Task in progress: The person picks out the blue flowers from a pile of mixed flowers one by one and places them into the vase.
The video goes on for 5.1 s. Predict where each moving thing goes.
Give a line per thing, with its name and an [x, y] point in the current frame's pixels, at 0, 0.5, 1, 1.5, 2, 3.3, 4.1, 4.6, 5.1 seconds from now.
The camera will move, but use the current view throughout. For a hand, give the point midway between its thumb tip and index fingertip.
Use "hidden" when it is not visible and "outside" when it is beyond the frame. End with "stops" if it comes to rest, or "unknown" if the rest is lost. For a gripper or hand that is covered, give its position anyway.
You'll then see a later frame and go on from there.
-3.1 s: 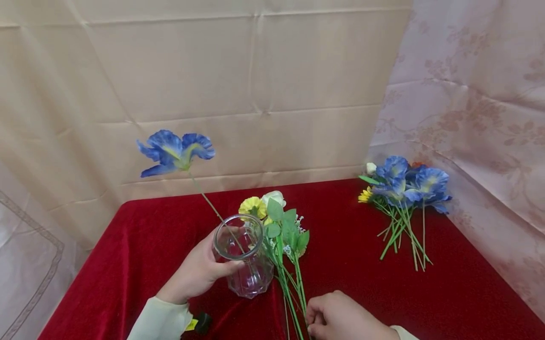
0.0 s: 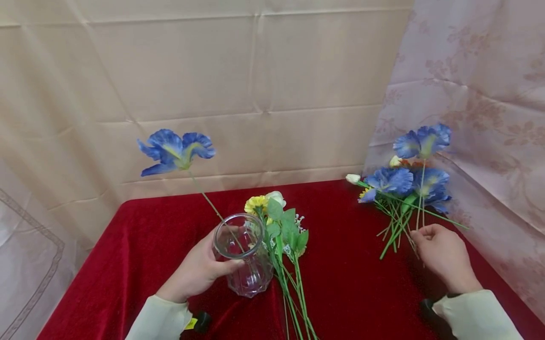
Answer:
blue iris: [422, 149] [399, 147] [302, 176] [275, 167] [202, 175] [168, 190] [188, 217] stops
left hand: [244, 244] [244, 244] [244, 244] [242, 244] [233, 242] [217, 217] [246, 238] stops
right hand: [414, 234] [391, 238] [328, 281] [307, 288] [272, 299] [246, 244] [248, 246] [359, 232] unknown

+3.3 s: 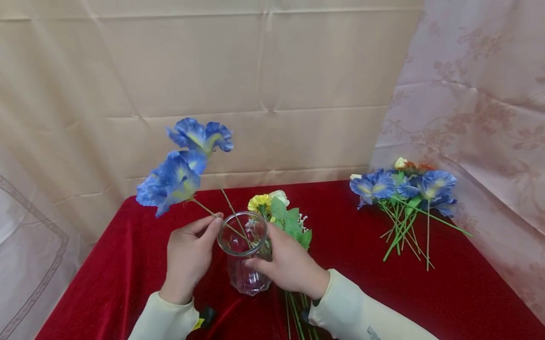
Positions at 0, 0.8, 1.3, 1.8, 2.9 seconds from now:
blue iris: [175, 186] [194, 213] stops
blue iris: [375, 188] [375, 188] [375, 188] hidden [344, 157]
left hand: [221, 215] [250, 236] [249, 238] [248, 239] [248, 283]
right hand: [250, 242] [251, 244] [362, 234] unknown

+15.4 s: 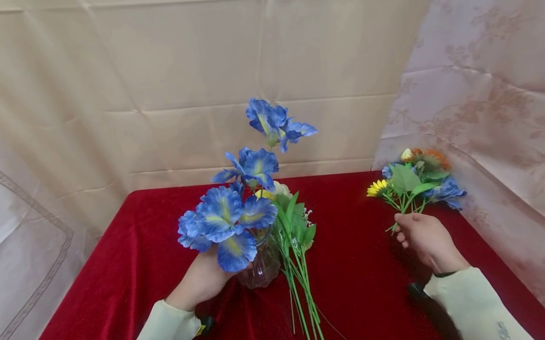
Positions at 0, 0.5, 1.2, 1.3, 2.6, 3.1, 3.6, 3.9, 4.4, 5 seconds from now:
white tulip: [416, 193] [417, 187] [374, 180] [366, 182] [290, 237] stops
right hand: [393, 221] [390, 217] [362, 233] [356, 240] [308, 289] [375, 243] [421, 250] [421, 247] [405, 239] [408, 224]

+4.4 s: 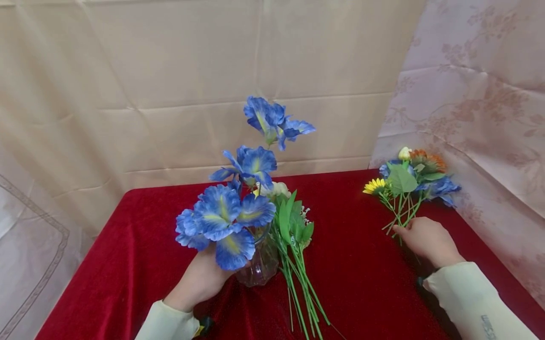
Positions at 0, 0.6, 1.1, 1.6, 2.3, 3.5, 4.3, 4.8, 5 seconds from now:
yellow tulip: hidden [417, 201] [427, 163] [370, 180] [297, 241] [301, 242] [304, 247] stops
right hand: [402, 237] [405, 222] [402, 213] [366, 237] [309, 294] [311, 282] [387, 246] [409, 249] [407, 247]

